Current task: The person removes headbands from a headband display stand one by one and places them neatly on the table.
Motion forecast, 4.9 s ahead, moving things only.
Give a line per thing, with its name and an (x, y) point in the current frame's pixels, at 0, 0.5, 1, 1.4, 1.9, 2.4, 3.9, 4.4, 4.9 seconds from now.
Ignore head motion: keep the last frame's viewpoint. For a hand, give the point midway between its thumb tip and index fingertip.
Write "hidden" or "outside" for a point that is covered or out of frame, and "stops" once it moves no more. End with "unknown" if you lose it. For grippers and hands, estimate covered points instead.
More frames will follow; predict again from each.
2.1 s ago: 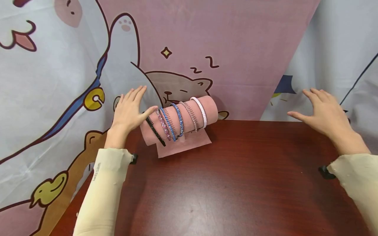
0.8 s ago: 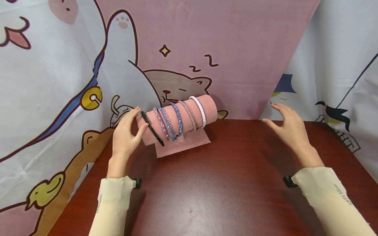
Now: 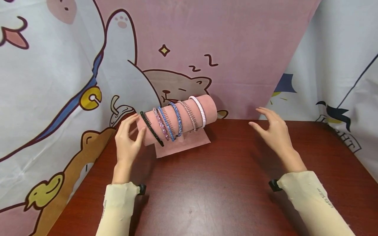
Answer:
right hand: (258, 116) (247, 117) (236, 119) (227, 121) (217, 123) (214, 125) (209, 125) stops

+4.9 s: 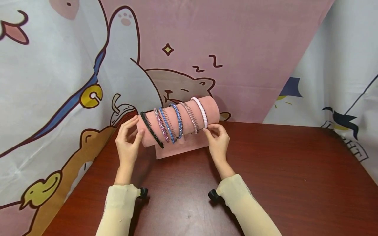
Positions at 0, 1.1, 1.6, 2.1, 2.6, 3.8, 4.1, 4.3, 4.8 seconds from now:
white headband: (203, 109) (205, 107) (207, 107) (209, 107) (212, 106) (221, 102) (229, 101) (236, 99) (255, 99)
right hand: (211, 127) (213, 126) (215, 125) (218, 124) (221, 123) (230, 118) (235, 116) (240, 116) (259, 119)

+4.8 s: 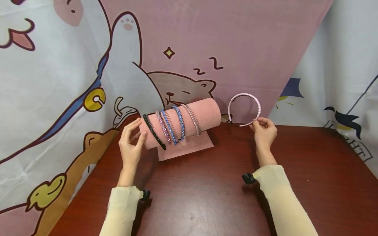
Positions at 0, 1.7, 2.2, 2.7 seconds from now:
white headband: (256, 100) (320, 108) (333, 116) (336, 125)
right hand: (260, 119) (317, 131) (328, 138) (332, 143)

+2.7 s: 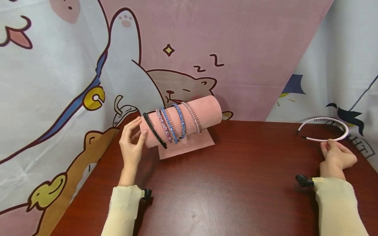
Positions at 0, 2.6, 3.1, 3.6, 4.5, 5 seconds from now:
white headband: (339, 122) (328, 127) stops
right hand: (335, 140) (324, 140) unknown

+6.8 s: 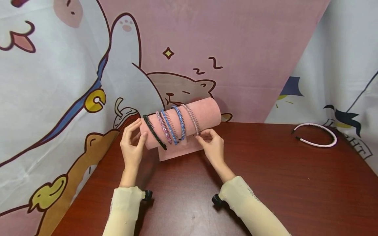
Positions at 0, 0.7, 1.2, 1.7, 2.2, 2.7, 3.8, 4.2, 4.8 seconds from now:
thin pink beaded headband: (194, 117) (201, 114) (204, 111) (206, 110) (209, 108) (212, 107) (229, 98) (243, 100) (262, 105)
right hand: (203, 135) (211, 131) (213, 129) (216, 124) (221, 122) (225, 119) (240, 115) (253, 119) (267, 128)

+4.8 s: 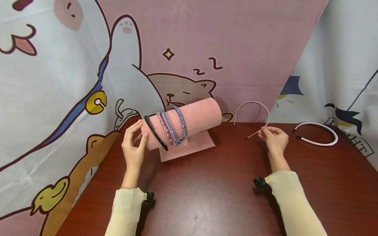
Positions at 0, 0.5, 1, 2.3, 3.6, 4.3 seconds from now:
thin pink beaded headband: (262, 104) (271, 107) (277, 111) (289, 116) (283, 122) (282, 124)
right hand: (268, 128) (273, 132) (277, 135) (287, 136) (283, 141) (282, 142)

